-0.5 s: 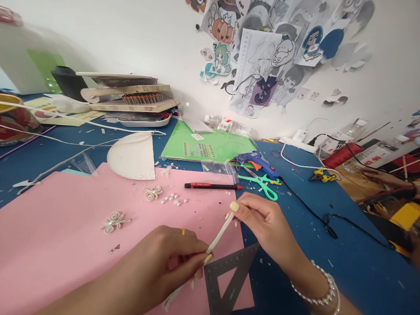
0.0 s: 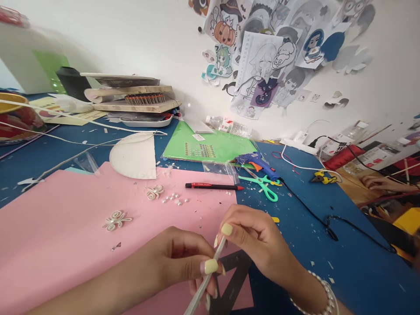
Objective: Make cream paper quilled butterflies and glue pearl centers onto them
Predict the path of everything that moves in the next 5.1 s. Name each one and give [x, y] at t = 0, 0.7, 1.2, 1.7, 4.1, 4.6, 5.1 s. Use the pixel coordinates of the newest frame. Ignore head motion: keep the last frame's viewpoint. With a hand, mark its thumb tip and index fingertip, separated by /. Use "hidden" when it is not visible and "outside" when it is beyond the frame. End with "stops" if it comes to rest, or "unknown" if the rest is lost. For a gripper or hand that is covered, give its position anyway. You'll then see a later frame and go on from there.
cream paper strip: [209, 276] [204, 270] [207, 287] [205, 284] [199, 261] [204, 267] [208, 265]
left hand: [223, 270]/[223, 285] [221, 260]/[210, 274] [220, 281]/[223, 290] [218, 276]/[215, 283] [207, 240]/[201, 252] [213, 245]/[206, 257] [212, 248]/[205, 255]
right hand: [222, 226]/[221, 250] [225, 225]/[226, 239] [213, 238]/[218, 254] [215, 235]/[218, 250] unknown

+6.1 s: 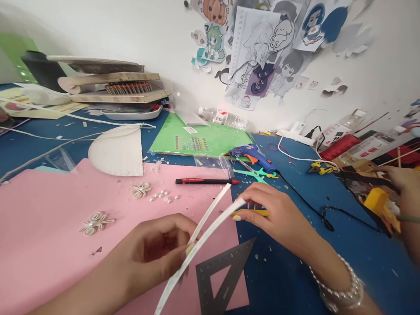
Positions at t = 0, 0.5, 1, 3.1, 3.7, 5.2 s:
cream paper strip: [196, 245] [202, 236] [197, 233] [181, 211] [198, 242] [201, 282]
yellow tweezers: [256, 213] [248, 192] [220, 229] [248, 207] stops
left hand: [205, 247]/[197, 254] [203, 235]/[207, 243] [197, 236]/[212, 225] [182, 206]/[195, 216] [200, 237]/[190, 255] [211, 301]/outside
right hand: [235, 211]/[238, 209] [248, 192]/[246, 183] [231, 234]/[224, 230] [249, 198]/[246, 193] [214, 256]/[213, 240] [202, 265]/[204, 262]

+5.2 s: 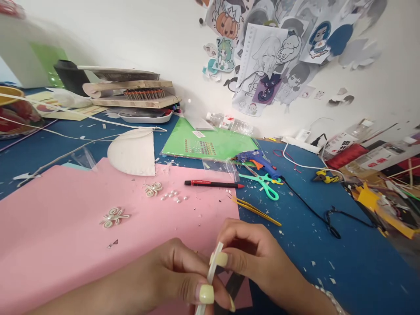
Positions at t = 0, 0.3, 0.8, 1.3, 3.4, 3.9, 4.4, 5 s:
cream paper strip: [211, 276] [212, 276] [226, 259] [223, 272] [206, 265] [205, 264] [209, 274] [209, 276]
left hand: [221, 293]/outside [225, 292]/[232, 308] outside [227, 281]/[238, 289] [218, 245]/[218, 256] [219, 249]/[218, 256] [222, 259]/[222, 274] [219, 265]/[219, 280]
right hand: [212, 261]/[213, 258] [217, 253]/[225, 256] [244, 209]/[251, 226] [227, 235]/[238, 244] unknown

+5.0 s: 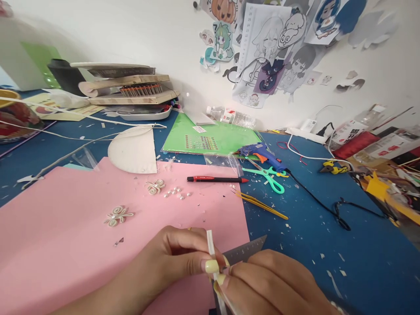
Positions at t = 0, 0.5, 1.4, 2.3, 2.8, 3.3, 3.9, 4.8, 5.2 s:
cream paper strip: [215, 273] [219, 262] [226, 260] [216, 261] [226, 285] [225, 280] [250, 229] [213, 262] [214, 270]
left hand: [225, 261]/[226, 277] [228, 273]/[236, 274] [232, 278]/[231, 307] [227, 256]/[225, 278] [239, 311]/outside [233, 314]/outside [200, 241]/[220, 260] [221, 254]/[222, 255] [225, 257]/[223, 243]
right hand: [207, 305]/[214, 271] [229, 255]/[223, 263] [228, 249]/[220, 244] [218, 221]/[227, 237] [222, 267]/[236, 292] [234, 273]/[218, 284] [258, 233]/[252, 237] [225, 286]/[215, 277] [230, 241]/[220, 225]

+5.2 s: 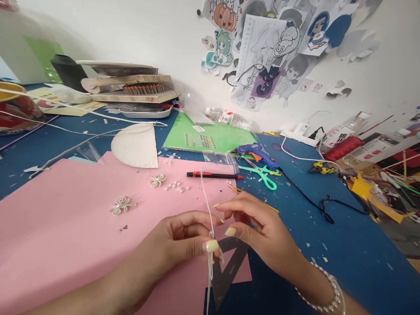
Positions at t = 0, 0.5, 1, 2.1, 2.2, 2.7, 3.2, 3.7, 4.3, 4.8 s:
cream paper strip: [211, 249] [217, 250] [219, 255] [211, 250] [210, 248] [208, 241] [213, 261] [213, 264] [223, 267] [217, 293]
left hand: [222, 238]/[219, 228] [228, 259]/[215, 249] [228, 268]/[227, 273] [218, 237]/[220, 245] [218, 237]/[218, 245] [214, 224]/[210, 240] [226, 255]/[223, 263] [230, 260]/[229, 276] [228, 286]/[234, 309] outside
right hand: [226, 225]/[217, 212] [215, 256]/[222, 239] [222, 250]/[218, 241] [231, 242]/[210, 233] [233, 242]/[211, 232] [227, 252]/[207, 224] [222, 251]/[210, 238] [222, 240]/[221, 245] [236, 266]/[219, 256] [229, 292]/[230, 290]

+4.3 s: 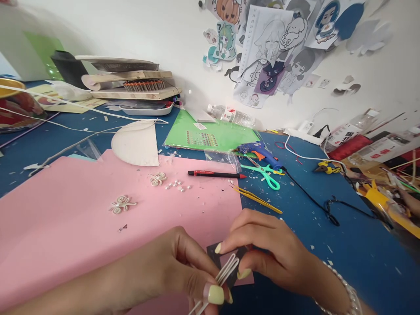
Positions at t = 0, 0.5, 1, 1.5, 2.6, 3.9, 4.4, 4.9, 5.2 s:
cream paper strip: [224, 272] [218, 299] [220, 271] [215, 273] [207, 250] [214, 256] [211, 260] [214, 262] [214, 266]
left hand: [230, 292]/outside outside [226, 278]/outside [231, 282]/[229, 295] [218, 235]/[211, 243] [220, 235]/[216, 246] [222, 249]/[215, 256] [224, 256]/[218, 258] [228, 264]/[218, 270]
right hand: [239, 273]/[220, 259] [230, 300]/[232, 295] [225, 261]/[238, 282] [222, 255]/[223, 271] [224, 274]/[208, 276] [228, 249]/[221, 252] [222, 254]/[217, 259] [217, 255]/[226, 248] [216, 274]/[219, 247]

